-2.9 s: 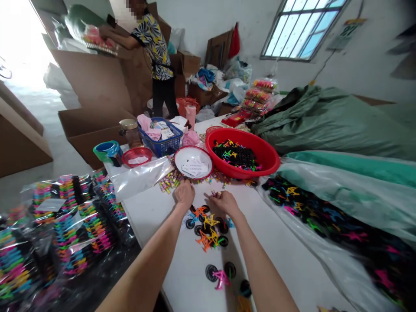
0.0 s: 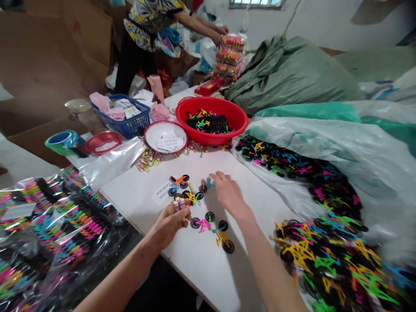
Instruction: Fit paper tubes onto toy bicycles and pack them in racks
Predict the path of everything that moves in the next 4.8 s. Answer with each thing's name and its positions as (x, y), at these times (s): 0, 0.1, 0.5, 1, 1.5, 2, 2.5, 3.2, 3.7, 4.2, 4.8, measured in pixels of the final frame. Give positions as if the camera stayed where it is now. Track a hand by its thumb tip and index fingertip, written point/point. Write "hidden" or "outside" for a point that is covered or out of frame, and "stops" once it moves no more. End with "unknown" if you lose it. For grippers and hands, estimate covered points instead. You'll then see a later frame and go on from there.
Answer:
yellow and green toy bicycle: (193, 197) (193, 197) (193, 197) (201, 194) (210, 215) (213, 207) (211, 218) (276, 207) stops
orange toy bicycle: (180, 182) (180, 182) (180, 182) (180, 182) (180, 182) (180, 182) (180, 182) (177, 180) (199, 193) (205, 210) (214, 218)
bunch of paper tubes: (180, 205) (176, 207) (160, 204) (189, 188) (200, 204) (193, 206) (194, 219) (154, 197) (182, 200) (189, 214) (201, 229)
left hand: (190, 208)/(190, 204) (185, 209)/(186, 204) (170, 201)/(174, 199) (197, 187)/(201, 184) (214, 204)/(211, 210) (207, 212)/(206, 209) (206, 219)/(206, 219) (162, 194)/(166, 192) (192, 200)/(194, 198) (202, 212)/(201, 210) (206, 227)/(210, 224)
right hand: (227, 193)/(216, 185) (213, 185)/(205, 180) (203, 173)/(198, 165) (202, 202)/(200, 203) (213, 216)/(211, 209) (212, 205)/(218, 210) (206, 213)/(212, 219) (182, 178)/(178, 177) (197, 192)/(199, 198) (206, 205)/(209, 212) (209, 218)/(210, 223)

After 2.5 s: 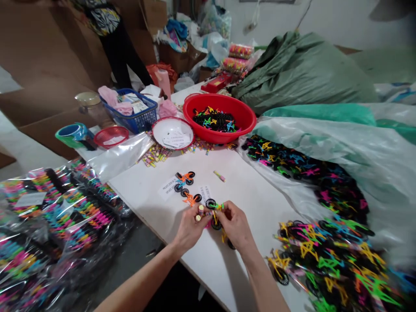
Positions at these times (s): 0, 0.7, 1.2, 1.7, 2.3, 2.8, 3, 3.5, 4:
yellow and green toy bicycle: (216, 212) (282, 205) stops
orange toy bicycle: (185, 178) (184, 174) (206, 188) (212, 205) (220, 213) hidden hidden hidden hidden
orange toy bicycle: (190, 198) (190, 198) (190, 198) (190, 198) (190, 198) (190, 198) (188, 193) (230, 202) (223, 224)
bunch of paper tubes: (200, 213) (162, 190) (189, 194) (196, 208) (207, 223) (206, 217) (206, 215) (206, 208) hidden
left hand: (212, 214)/(212, 214) (170, 187)/(173, 185) (200, 195)/(200, 192) (208, 206)/(207, 205) (212, 221)/(216, 218) (181, 196)/(190, 192) (184, 198)/(189, 196) (212, 212)/(218, 201) (218, 221)/(217, 220)
right hand: (213, 208)/(218, 213) (189, 173)/(185, 172) (204, 187)/(206, 193) (214, 200)/(216, 206) (216, 213)/(216, 217) unknown

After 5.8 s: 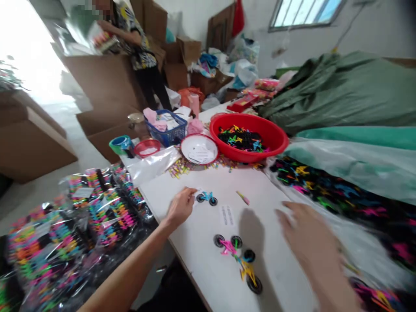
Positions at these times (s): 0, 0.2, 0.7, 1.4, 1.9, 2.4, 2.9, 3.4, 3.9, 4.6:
blue toy bicycle: (207, 198) (207, 198) (207, 198) (207, 198) (205, 199) (223, 229) (253, 231) (247, 239) (251, 257) (350, 311)
bunch of paper tubes: hidden (168, 168) (175, 180) (203, 217) (187, 211) (207, 213) (228, 216) (229, 227) (228, 237) (227, 239)
pink and yellow paper tube: (243, 198) (243, 195) (224, 200) (216, 221) hidden hidden hidden hidden hidden hidden
left hand: (190, 195)/(194, 190) (172, 170)/(174, 168) (176, 185)/(180, 180) (210, 211)/(212, 220) (194, 210)/(194, 208) unknown
right hand: (264, 203)/(264, 198) (245, 196)/(245, 198) (231, 205)/(230, 205) (219, 223)/(214, 218) (211, 200)/(208, 195) (234, 229)/(223, 227) (259, 230)/(254, 236) (251, 234)/(253, 243) (253, 248)/(253, 258) (346, 300)/(347, 308)

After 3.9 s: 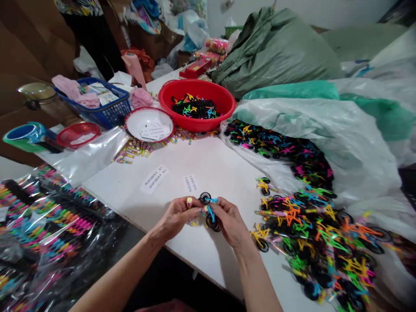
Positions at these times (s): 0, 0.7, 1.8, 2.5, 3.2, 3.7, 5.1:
pink and green toy bicycle: (195, 208) (195, 208) (189, 210) (181, 206) (193, 223) (261, 216) (228, 173)
yellow and blue toy bicycle: (211, 220) (211, 220) (211, 220) (211, 220) (211, 220) (211, 220) (208, 233)
blue toy bicycle: (210, 211) (272, 218) hidden hidden hidden hidden hidden
bunch of paper tubes: (190, 202) (190, 204) (159, 207) (161, 209) (178, 228) (170, 202) hidden
left hand: (202, 211)/(204, 210) (200, 206)/(202, 210) (163, 203)/(168, 201) (173, 215)/(174, 211) (189, 227)/(187, 224) (177, 205)/(181, 200) (204, 226)/(204, 228)
right hand: (210, 203)/(213, 210) (270, 213)/(272, 217) (195, 206)/(186, 205) (182, 205)/(184, 210) (190, 219)/(192, 226) (244, 225)/(248, 216) (212, 227)/(213, 234)

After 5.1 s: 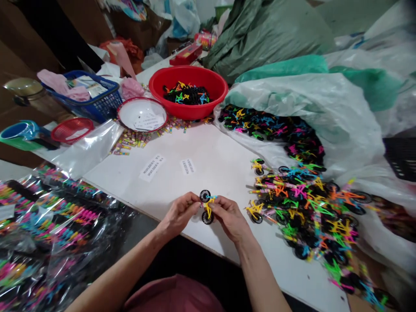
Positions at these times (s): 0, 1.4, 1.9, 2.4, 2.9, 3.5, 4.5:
yellow and blue toy bicycle: (207, 207) (229, 191) stops
green toy bicycle: hidden hidden hidden (260, 171) (243, 178) (226, 189) (216, 200)
black plastic rack: (403, 158) (315, 293) (239, 259) (241, 241) (242, 251) (242, 251) (243, 237)
left hand: (203, 201)/(204, 204) (247, 228)/(240, 198) (208, 218)/(203, 201) (209, 230)/(213, 215) (247, 193)/(248, 182) (219, 201)/(217, 187) (203, 228)/(208, 217)
right hand: (210, 201)/(212, 208) outside/(312, 286) (277, 198)/(283, 186) (271, 182)/(271, 181) (249, 197)/(249, 190) (220, 203)/(222, 203) (209, 201)/(207, 200)

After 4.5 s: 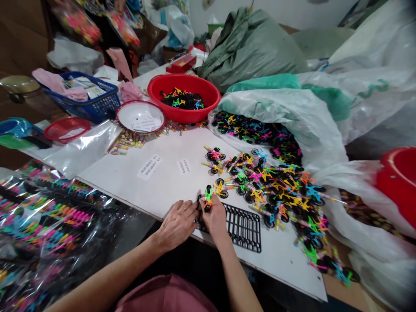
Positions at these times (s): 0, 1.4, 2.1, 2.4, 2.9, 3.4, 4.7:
yellow and blue toy bicycle: (220, 188) (194, 204) (192, 204) (193, 204) (191, 198) (192, 202) (192, 203)
green toy bicycle: (209, 197) (200, 183) (199, 182) (198, 182) (202, 181) (204, 181) (201, 180)
black plastic rack: (233, 225) (225, 211) (228, 211) (229, 216) (229, 228) (228, 223) (234, 221)
left hand: (197, 222)/(201, 212) (190, 216)/(195, 206) (189, 212)/(195, 204) (186, 217)/(193, 193) (189, 207)/(187, 186) (203, 185)/(208, 181) (201, 182)/(204, 181)
right hand: (202, 197)/(200, 197) (195, 214)/(191, 208) (197, 214)/(191, 210) (195, 212)/(191, 209) (191, 206)/(187, 203) (219, 190)/(216, 184) (191, 205)/(190, 208)

